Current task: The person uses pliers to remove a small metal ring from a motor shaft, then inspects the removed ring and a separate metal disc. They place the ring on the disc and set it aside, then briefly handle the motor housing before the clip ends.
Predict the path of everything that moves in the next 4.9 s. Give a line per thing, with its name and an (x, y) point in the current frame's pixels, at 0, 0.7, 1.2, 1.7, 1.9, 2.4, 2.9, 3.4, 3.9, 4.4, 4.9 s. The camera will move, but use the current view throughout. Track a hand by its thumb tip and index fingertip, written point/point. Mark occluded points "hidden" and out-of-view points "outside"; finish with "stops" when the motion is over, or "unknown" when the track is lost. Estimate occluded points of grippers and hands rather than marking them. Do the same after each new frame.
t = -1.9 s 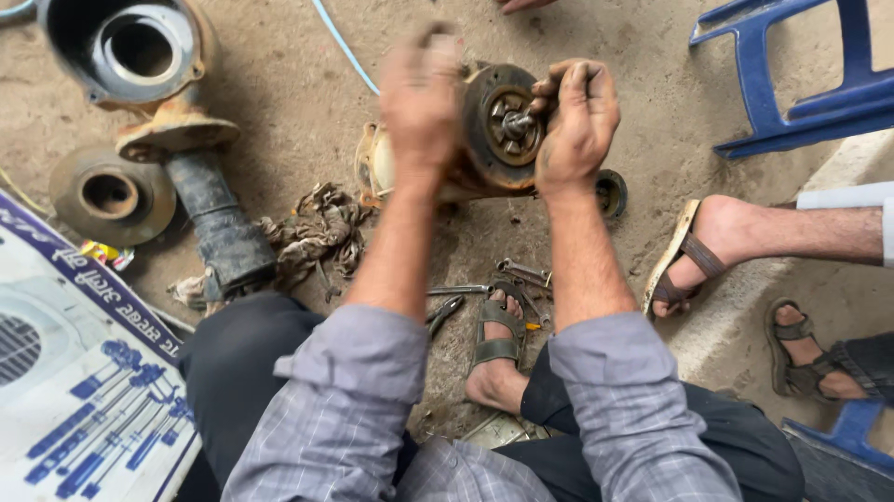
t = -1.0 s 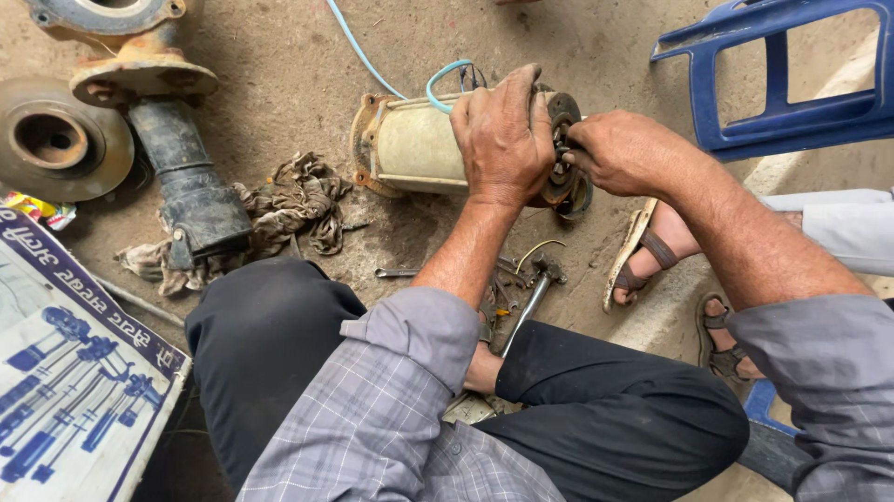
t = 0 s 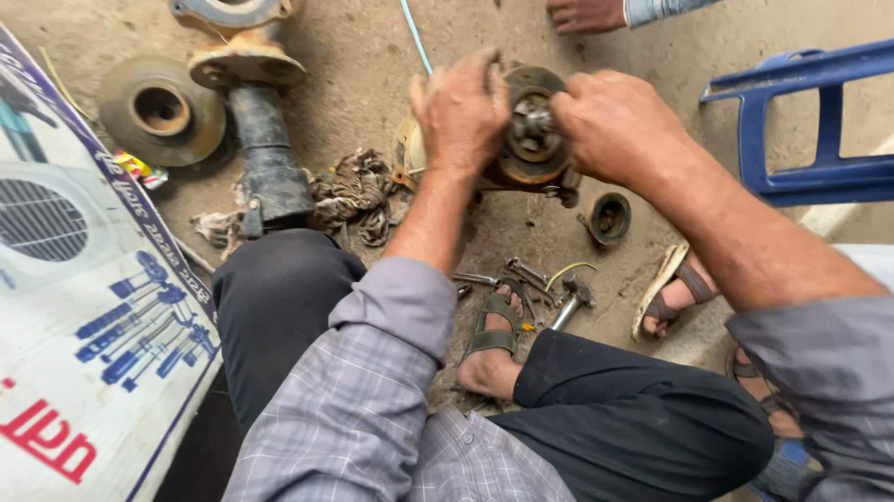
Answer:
rusty cream pump motor: (496, 137) (514, 141) (510, 137) (504, 137) (500, 141) (493, 137) stops
dark-handled pliers: (460, 291) (460, 291) (447, 298) (637, 209) (632, 144) (604, 120) (603, 95) (606, 120) (605, 96) (605, 125) (598, 84)
left hand: (497, 72)/(493, 50) (528, 145)/(541, 104) (526, 154)/(533, 100) (539, 151)/(534, 112) (548, 143)/(536, 113) (544, 143)/(542, 116) (548, 143)/(547, 113) (545, 152)/(550, 118) (546, 149)/(551, 114) stops
right hand: (568, 131)/(575, 121) (497, 257)/(504, 253) (418, 305)/(424, 316) (594, 268)/(588, 241) (623, 213)/(633, 183) (643, 183)/(662, 141) (685, 81)/(704, 67) (657, 177)/(664, 139) (683, 79)/(698, 62) (653, 183)/(672, 153) (669, 59)/(678, 36)

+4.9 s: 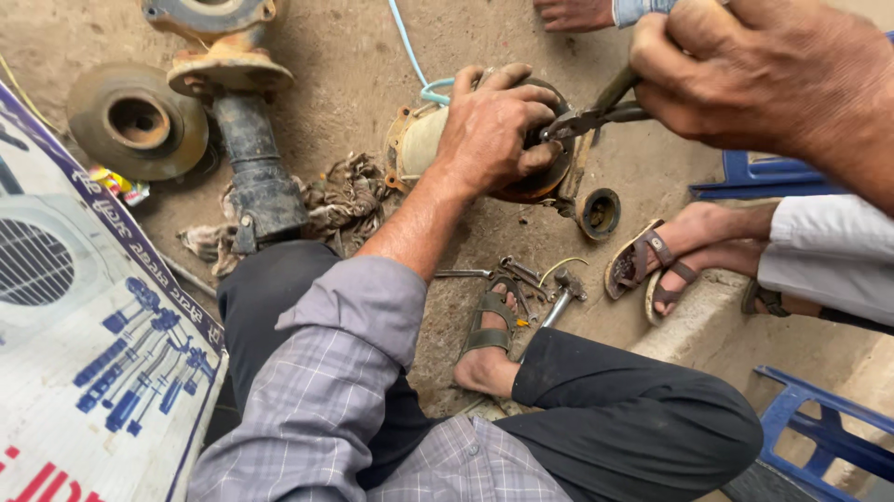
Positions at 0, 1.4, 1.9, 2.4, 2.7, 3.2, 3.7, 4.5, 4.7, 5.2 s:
rusty cream pump motor: (483, 146) (493, 148) (511, 145) (523, 153) (514, 152) (524, 155) (515, 144) (524, 150) stops
dark-handled pliers: (603, 112) (608, 119) (562, 241) (456, 295) (449, 297) (475, 278) (457, 295) (467, 291) stops
small metal bolt: (546, 134) (543, 137) hidden hidden hidden hidden hidden (634, 194) (633, 200) (636, 225)
left hand: (548, 155)/(547, 127) (545, 164)/(549, 118) (519, 147)/(529, 126) (526, 145)/(529, 121) (521, 147)/(518, 118) (552, 146)/(550, 110) (561, 146)/(553, 127) (614, 200)/(624, 183) (611, 210)/(617, 190) (545, 61)/(554, 39)
right hand: (673, 85)/(683, 62) (687, 109)/(682, 79) (533, 255)/(543, 259) (445, 311)/(453, 304) (444, 321)/(450, 308) (457, 301)/(472, 290) (434, 302)/(448, 286) (640, 214)/(663, 189) (635, 215)/(652, 196) (632, 233)/(637, 220)

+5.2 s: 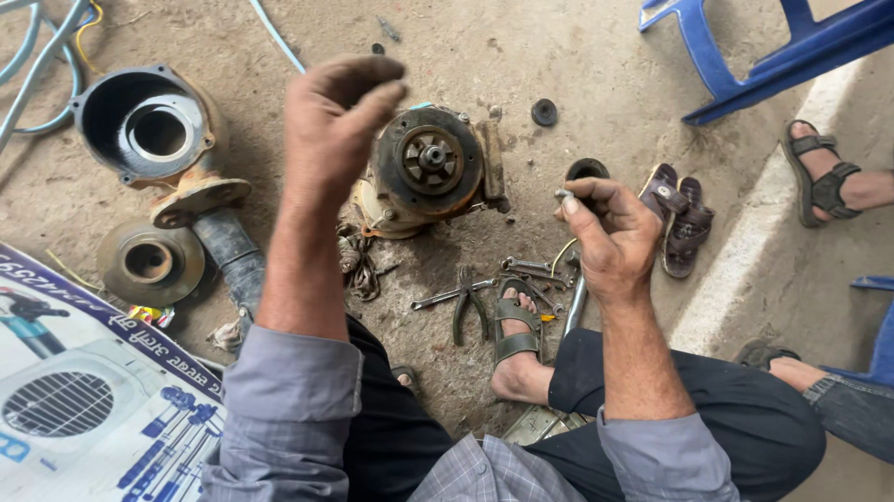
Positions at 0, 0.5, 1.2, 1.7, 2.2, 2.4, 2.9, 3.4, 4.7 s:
small metal bolt: (564, 197) (548, 212) (494, 163) (391, 102) (415, 118) (419, 118) (429, 120) (453, 141) (414, 159)
left hand: (405, 93)/(407, 71) (403, 111)/(404, 130) (489, 163)/(487, 180) (379, 96)/(386, 94) (412, 113)/(411, 107) (421, 118)/(416, 108) (417, 122)/(422, 74) (440, 142)/(446, 85) (404, 163)/(400, 131)
right hand: (571, 204)/(571, 190) (559, 213)/(555, 205) (509, 178)/(513, 152) (590, 64)/(600, 79) (575, 52)/(580, 52) (532, 152)/(535, 141) (498, 154)/(503, 122) (469, 152)/(462, 120) (524, 173)/(519, 164)

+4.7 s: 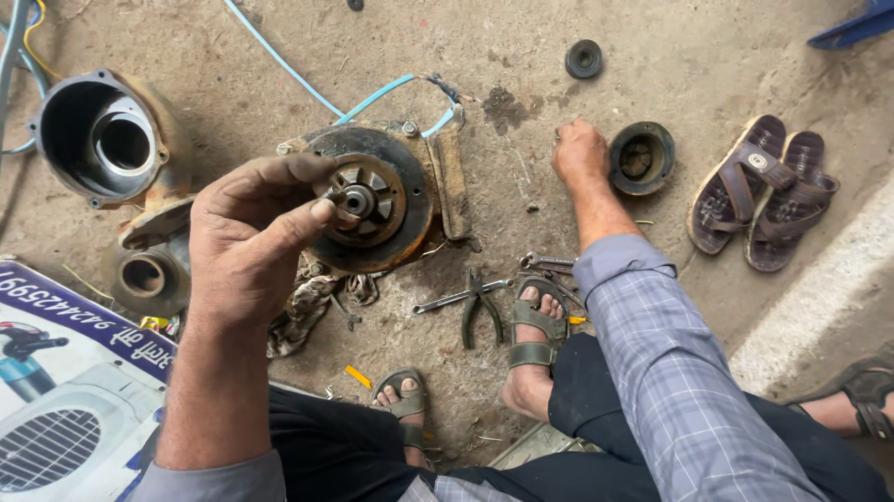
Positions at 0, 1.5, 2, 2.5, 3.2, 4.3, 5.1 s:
small metal bolt: (335, 201) (406, 177) (406, 187) (415, 195) (402, 195) (433, 206) (411, 108)
small metal washer: hidden (446, 198) (436, 191) (422, 204) (409, 193) (447, 208) (419, 111)
left hand: (318, 211)/(313, 166) (382, 179)/(407, 165) (386, 193)/(399, 160) (389, 198)/(403, 174) (382, 188)/(395, 162) (417, 224)/(423, 190) (396, 113)/(414, 60)
right hand: (560, 138)/(555, 126) (452, 225)/(455, 184) (442, 215)/(445, 180) (424, 226)/(429, 191) (414, 228)/(418, 202) (454, 227)/(463, 198) (414, 135)/(421, 104)

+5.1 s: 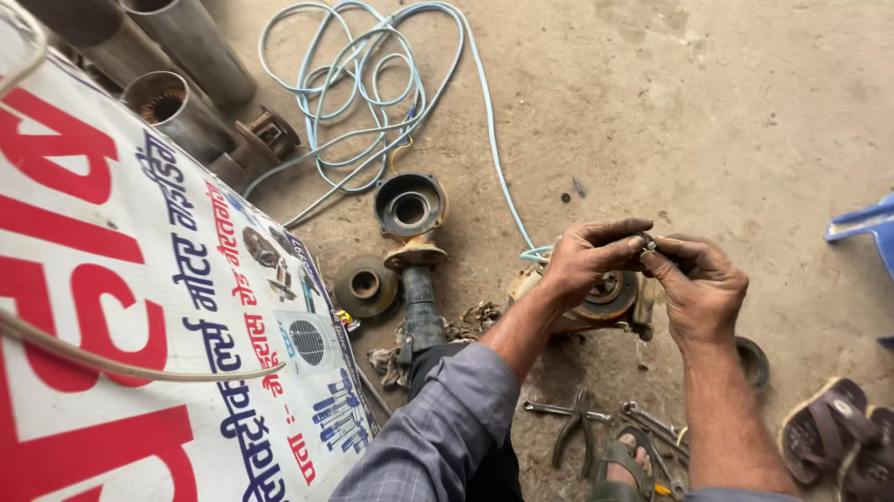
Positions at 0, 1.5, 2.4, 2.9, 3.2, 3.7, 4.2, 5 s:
small metal bolt: (647, 243) (600, 244) (560, 210) (533, 193) (523, 184) (514, 181) (518, 186) (648, 250)
left hand: (636, 243)/(648, 226) (594, 242)/(597, 224) (558, 218)/(548, 176) (523, 197)/(526, 176) (512, 186)/(520, 171) (499, 183)/(505, 170) (507, 188)/(514, 176) (632, 246)/(634, 233)
right hand: (649, 253)/(661, 241) (658, 267)/(670, 253) (685, 319)/(690, 318) (744, 387)/(744, 350) (658, 400)/(650, 362) (690, 386)/(688, 346) (691, 380)/(681, 342) (673, 312)/(695, 284)

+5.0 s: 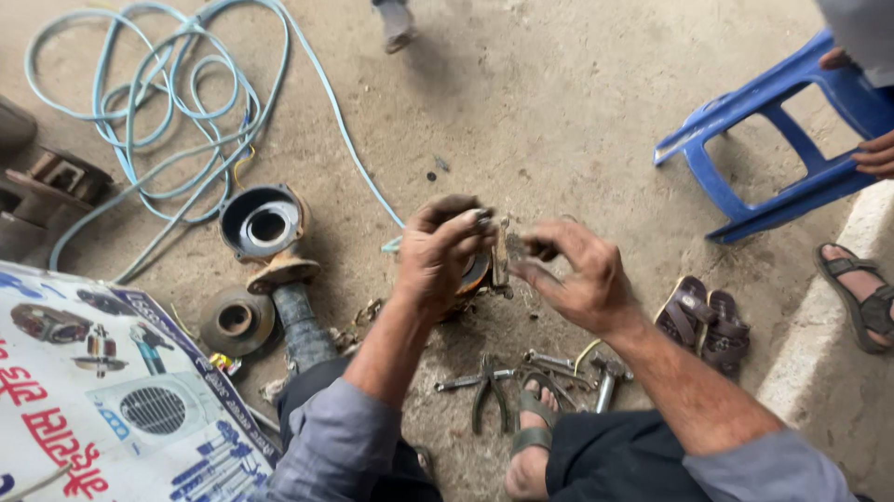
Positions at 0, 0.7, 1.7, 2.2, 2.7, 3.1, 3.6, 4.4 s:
small metal bolt: (483, 216) (511, 219) (571, 196) (549, 183) (542, 185) (522, 181) (491, 156) (486, 139)
small metal washer: hidden (534, 217) (576, 200) (557, 186) (547, 190) (530, 184) (500, 156) (494, 140)
left hand: (468, 217)/(468, 203) (497, 228)/(500, 214) (556, 199)/(550, 185) (534, 188)/(533, 171) (529, 192)/(524, 173) (509, 184)/(502, 166) (486, 161)/(481, 143) (479, 146)/(475, 127)
right hand: (515, 270)/(526, 239) (532, 226)/(541, 213) (574, 210)/(585, 195) (553, 194)/(561, 175) (545, 198)/(553, 183) (529, 201)/(542, 166) (555, 216)/(573, 174) (550, 211)/(569, 168)

